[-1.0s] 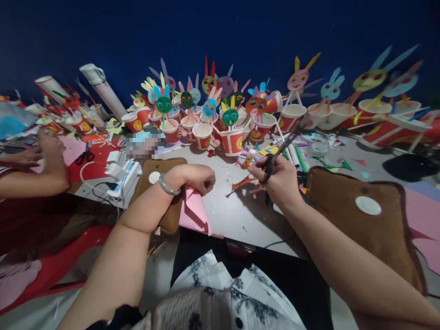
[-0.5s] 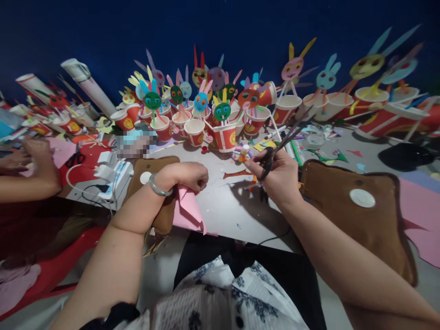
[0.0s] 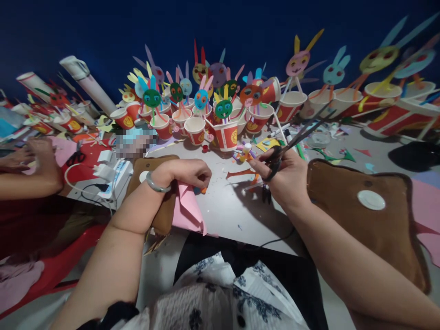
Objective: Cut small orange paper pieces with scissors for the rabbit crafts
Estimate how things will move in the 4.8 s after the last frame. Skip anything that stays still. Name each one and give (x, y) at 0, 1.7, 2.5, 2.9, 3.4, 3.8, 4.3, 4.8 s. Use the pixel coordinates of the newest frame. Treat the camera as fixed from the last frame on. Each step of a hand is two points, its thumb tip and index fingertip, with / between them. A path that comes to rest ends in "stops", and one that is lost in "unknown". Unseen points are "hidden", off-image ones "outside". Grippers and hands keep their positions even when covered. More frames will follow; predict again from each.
black-handled scissors: (283, 150) (309, 151) (276, 155) (271, 156) (267, 162) (257, 168) (264, 163) (258, 166)
long orange paper strip: (239, 173) (262, 174) (240, 180) (237, 173) (231, 166) (229, 168) (233, 181) (234, 175)
small orange paper piece: (203, 191) (230, 177) (240, 169) (225, 168) (228, 162) (226, 160) stops
left hand: (202, 185)/(201, 188) (220, 189)/(223, 186) (238, 190)/(247, 176) (239, 178)/(238, 171) (229, 159)/(225, 160) (221, 160)/(220, 157) (224, 159)/(217, 159) (221, 163)/(226, 151)
right hand: (249, 161)/(262, 157) (264, 155)/(274, 156) (245, 169)/(253, 166) (240, 170)/(249, 168) (235, 179)/(244, 167) (230, 183)/(237, 170) (237, 175)/(245, 172) (238, 175)/(245, 171)

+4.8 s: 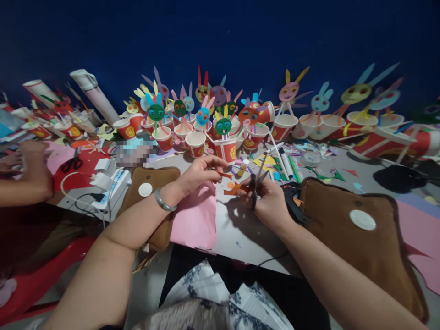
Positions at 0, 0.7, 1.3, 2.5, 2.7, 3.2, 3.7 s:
black-handled scissors: (256, 182) (250, 184) (246, 187) (267, 175) (260, 179) (270, 176) (268, 176)
small orange paper piece: (225, 174) (222, 168) (221, 165) (227, 170) (233, 181) (236, 189) (237, 197)
left hand: (221, 178)/(226, 166) (223, 169)/(220, 169) (221, 165)/(220, 166) (226, 171)/(226, 171) (233, 179)/(229, 178) (236, 182)/(231, 190) (236, 196)/(232, 202)
right hand: (237, 191)/(243, 187) (240, 189)/(246, 190) (238, 193)/(238, 191) (240, 182)/(248, 183) (234, 190)/(243, 186) (242, 183)/(251, 182) (240, 188)/(249, 184)

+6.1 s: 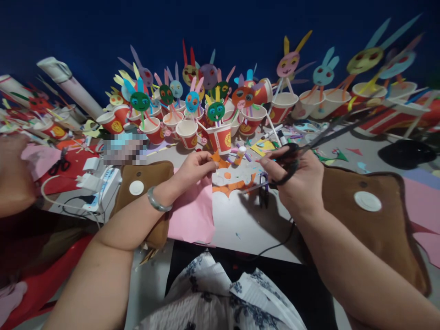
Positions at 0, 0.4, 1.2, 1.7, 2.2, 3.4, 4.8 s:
black-handled scissors: hidden (256, 174) (243, 174) (261, 169) (273, 158) (270, 160) (279, 156)
small orange paper piece: (219, 161) (218, 163) (220, 172) (220, 172) (221, 164) (229, 172) hidden
left hand: (220, 165)/(214, 168) (216, 167)/(215, 167) (219, 174)/(217, 176) (218, 175)/(214, 176) (220, 167)/(216, 168) (226, 161)/(225, 174) unknown

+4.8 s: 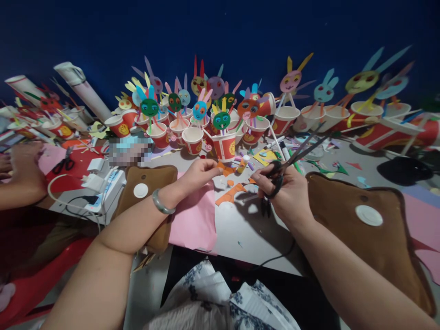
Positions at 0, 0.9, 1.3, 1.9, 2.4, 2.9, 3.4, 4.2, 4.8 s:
black-handled scissors: (283, 167) (243, 183) (269, 168) (278, 165) (280, 167) (279, 168) (278, 168) (267, 174) (274, 172)
long orange paper strip: (231, 193) (231, 193) (231, 193) (231, 193) (238, 194) (237, 194) (238, 199) (229, 174) (234, 182)
small orange paper piece: hidden (224, 163) (222, 178) (219, 178) hidden hidden hidden hidden hidden
right hand: (252, 173)/(263, 173) (229, 198)/(241, 198) (245, 177)/(254, 180) (251, 173)/(259, 177) (251, 174)/(260, 178) (251, 173)/(259, 178) (248, 175)/(258, 179) (237, 190)/(244, 183) (245, 183)/(252, 179)

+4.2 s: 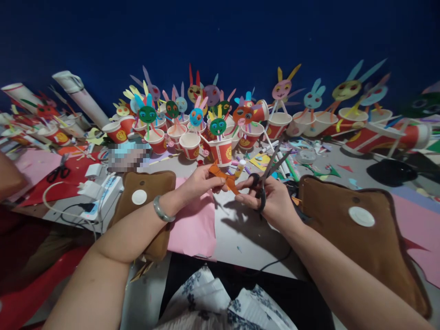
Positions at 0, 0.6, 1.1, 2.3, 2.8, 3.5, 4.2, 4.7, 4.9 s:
black-handled scissors: (263, 179) (270, 176) (246, 185) (239, 189) stops
long orange paper strip: (226, 179) (231, 187) (217, 168) (224, 178) (225, 178) (225, 177) stops
left hand: (226, 180)/(225, 179) (234, 192)/(227, 190) (221, 168)/(217, 171) (230, 181)/(224, 185) (231, 183)/(228, 184) (229, 183)/(227, 184) (226, 182)/(217, 184) (224, 180)/(216, 182) (223, 179)/(215, 182)
right hand: (234, 194)/(241, 187) (242, 187)/(249, 183) (231, 201)/(238, 196) (226, 208)/(232, 203) (226, 209)/(235, 205) (228, 209)/(238, 208) stops

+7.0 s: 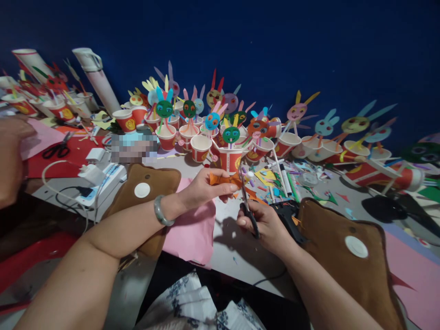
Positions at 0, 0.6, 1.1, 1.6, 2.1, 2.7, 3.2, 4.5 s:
long orange paper strip: (225, 181) (225, 176) (225, 176) (223, 175) (224, 173) stops

